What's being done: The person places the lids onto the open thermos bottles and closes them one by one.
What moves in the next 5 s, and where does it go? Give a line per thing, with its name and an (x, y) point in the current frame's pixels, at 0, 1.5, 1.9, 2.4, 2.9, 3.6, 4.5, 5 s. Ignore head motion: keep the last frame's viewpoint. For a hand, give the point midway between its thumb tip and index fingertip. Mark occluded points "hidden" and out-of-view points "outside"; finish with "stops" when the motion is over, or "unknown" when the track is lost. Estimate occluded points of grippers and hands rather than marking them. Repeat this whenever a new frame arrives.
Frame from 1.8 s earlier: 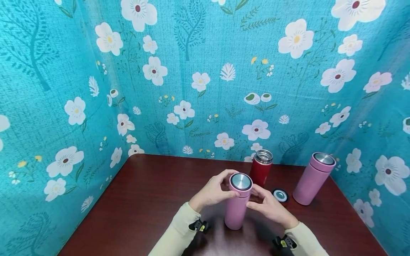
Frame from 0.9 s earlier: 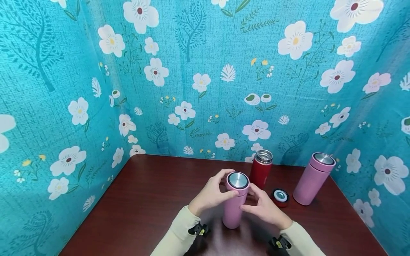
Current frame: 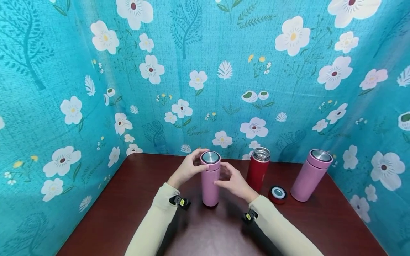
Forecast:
pink thermos bottle: (210, 186) (194, 172) stops
pink lid with steel top: (210, 159) (194, 148) stops
left hand: (213, 158) (195, 147) (193, 147) (189, 145) (195, 158) (229, 183) (254, 161) (260, 161)
right hand: (218, 172) (201, 160) (201, 160) (208, 165) (225, 186) (258, 197) (278, 190) (278, 192)

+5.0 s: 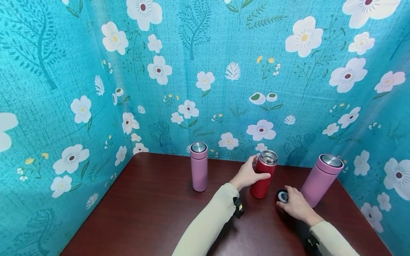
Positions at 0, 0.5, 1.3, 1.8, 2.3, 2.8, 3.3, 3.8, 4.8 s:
red thermos bottle: (264, 175) (263, 175) (262, 177) (254, 183) (245, 189) (238, 199) (236, 202) stops
red thermos lid: (282, 197) (281, 197) (281, 197) (277, 198) (273, 197) (274, 197) (273, 196) (272, 192) (271, 186)
left hand: (267, 164) (269, 165) (269, 167) (261, 171) (253, 179) (245, 188) (242, 191) stops
right hand: (285, 196) (286, 197) (285, 199) (280, 198) (272, 196) (270, 196) (270, 192) (269, 188) (272, 182)

